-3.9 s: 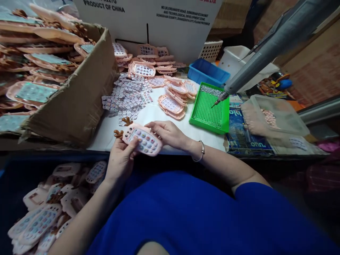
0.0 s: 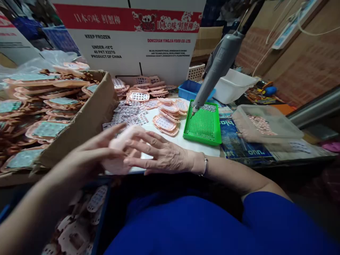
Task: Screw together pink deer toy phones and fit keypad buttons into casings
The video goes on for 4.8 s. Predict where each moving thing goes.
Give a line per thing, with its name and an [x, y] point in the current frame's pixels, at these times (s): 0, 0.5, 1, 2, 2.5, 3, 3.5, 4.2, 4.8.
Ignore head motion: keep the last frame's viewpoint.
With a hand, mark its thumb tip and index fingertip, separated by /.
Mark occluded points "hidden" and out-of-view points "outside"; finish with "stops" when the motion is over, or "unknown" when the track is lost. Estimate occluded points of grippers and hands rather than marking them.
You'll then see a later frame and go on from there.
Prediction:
pink deer toy phone: [123, 149] [158, 155] [174, 104] [154, 136] [153, 134] [158, 147] [155, 151] [158, 152] [155, 146]
right hand: [144, 170]/[128, 161] [160, 171]/[148, 146] [167, 107]/[168, 96] [148, 148]/[152, 128] [147, 146]/[151, 126] [155, 171]/[153, 134] [154, 171]/[155, 137] [161, 156]/[160, 146] [160, 156]/[164, 147]

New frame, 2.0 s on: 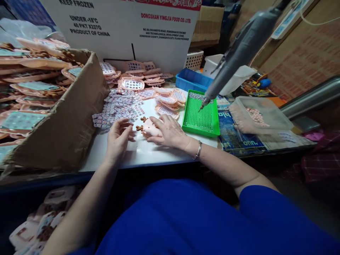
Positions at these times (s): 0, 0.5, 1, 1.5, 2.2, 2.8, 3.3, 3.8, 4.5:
gray electric screwdriver: [239, 53] [239, 53] [239, 53] [239, 53] [239, 53] [239, 53] [239, 53] [258, 54] [218, 76]
pink deer toy phone: [152, 127] [151, 126] [158, 140] [156, 144] [158, 145] [155, 138] [161, 141] [171, 147] [185, 147]
left hand: [135, 127]/[129, 120] [133, 129]/[127, 125] [160, 147]/[157, 133] unknown
right hand: [146, 141]/[149, 119] [145, 139]/[148, 117] [156, 164]/[152, 126] [154, 164]/[155, 129] [162, 149]/[160, 138] [161, 149]/[164, 139] [173, 140]/[169, 145] [229, 88]/[221, 77] [191, 90]/[196, 96]

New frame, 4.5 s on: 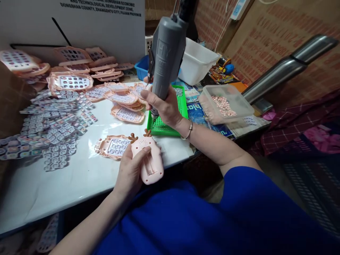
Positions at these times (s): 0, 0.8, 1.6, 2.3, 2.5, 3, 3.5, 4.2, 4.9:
gray electric screwdriver: [166, 64] hidden hidden [161, 70] [156, 75] hidden hidden hidden hidden
pink deer toy phone: [148, 159] [148, 159] [148, 161] [148, 161] [148, 161] [149, 161] [149, 163] [154, 184] [140, 157]
left hand: [153, 145]/[145, 140] [152, 146]/[144, 141] [152, 147]/[143, 140] [153, 147]/[143, 142] [152, 147]/[143, 142] [153, 148]/[142, 144] [151, 149]/[144, 142] [161, 171]/[157, 160] [140, 157]/[139, 139]
right hand: [135, 87]/[150, 93] [144, 81]/[157, 100] unknown

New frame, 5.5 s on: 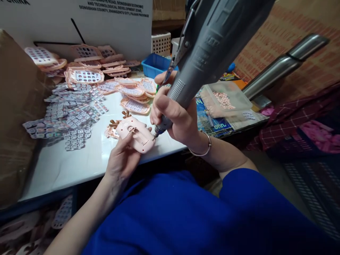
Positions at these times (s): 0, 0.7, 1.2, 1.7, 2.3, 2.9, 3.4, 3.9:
gray electric screwdriver: [207, 53] [189, 69] [191, 43] [180, 61] [180, 61] [193, 45] [197, 33] [201, 22]
pink deer toy phone: [136, 135] [136, 135] [141, 129] [127, 129] [129, 131] [131, 128] [128, 127] [126, 123]
left hand: [134, 130]/[131, 117] [133, 129]/[132, 116] [139, 125]/[133, 111] [132, 128]/[124, 115] [129, 130]/[124, 115] [132, 124]/[130, 114] [134, 124]/[129, 109] [131, 120]/[119, 113]
right hand: [151, 95]/[161, 105] [132, 128]/[150, 128] [146, 93]/[151, 95] [152, 77]/[163, 84] [152, 76]/[164, 82] [133, 97]/[148, 100] unknown

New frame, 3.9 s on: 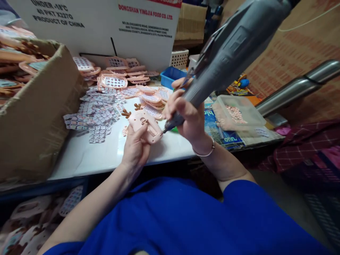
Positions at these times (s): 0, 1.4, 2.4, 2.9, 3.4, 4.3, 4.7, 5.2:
gray electric screwdriver: [223, 57] [211, 60] stops
pink deer toy phone: [144, 125] [110, 166] hidden hidden hidden hidden hidden hidden
left hand: [149, 123]/[140, 116] [109, 161]/[100, 153] unknown
right hand: [171, 96]/[167, 99] [117, 153]/[118, 150] [129, 145]/[128, 147] [135, 148]/[133, 150] [136, 151]/[134, 154] [124, 166]/[102, 145] [140, 152]/[133, 132] [136, 141]/[131, 127]

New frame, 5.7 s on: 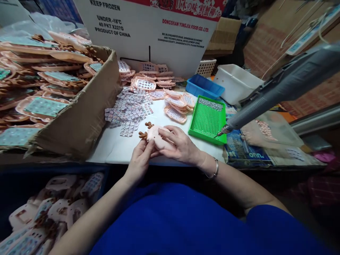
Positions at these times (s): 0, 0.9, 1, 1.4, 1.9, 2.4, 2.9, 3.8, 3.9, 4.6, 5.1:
gray electric screwdriver: [287, 86] [287, 86] [287, 86] [287, 86] [287, 86] [287, 86] [287, 86] [253, 80] [250, 87] [254, 88] [269, 92]
pink deer toy phone: [159, 138] [170, 151] [169, 151] [165, 147] [174, 150] [166, 147] [161, 140] [190, 152] stops
left hand: [157, 139]/[158, 137] [164, 151]/[163, 146] [163, 151]/[161, 145] [159, 153]/[162, 142] [167, 155]/[173, 145] [158, 152]/[160, 141] [156, 140]/[149, 128] [200, 144]/[191, 139] [201, 144]/[190, 139] [198, 143]/[190, 139] [198, 143]/[188, 138]
right hand: [160, 151]/[156, 132] [172, 142]/[168, 142] [171, 143]/[167, 141] [171, 150]/[167, 142] [171, 156]/[173, 149] [175, 150]/[172, 142] [173, 149]/[170, 145] [219, 96]/[222, 91] [219, 97]/[220, 95] [223, 94]/[222, 93] [213, 111]/[212, 115]

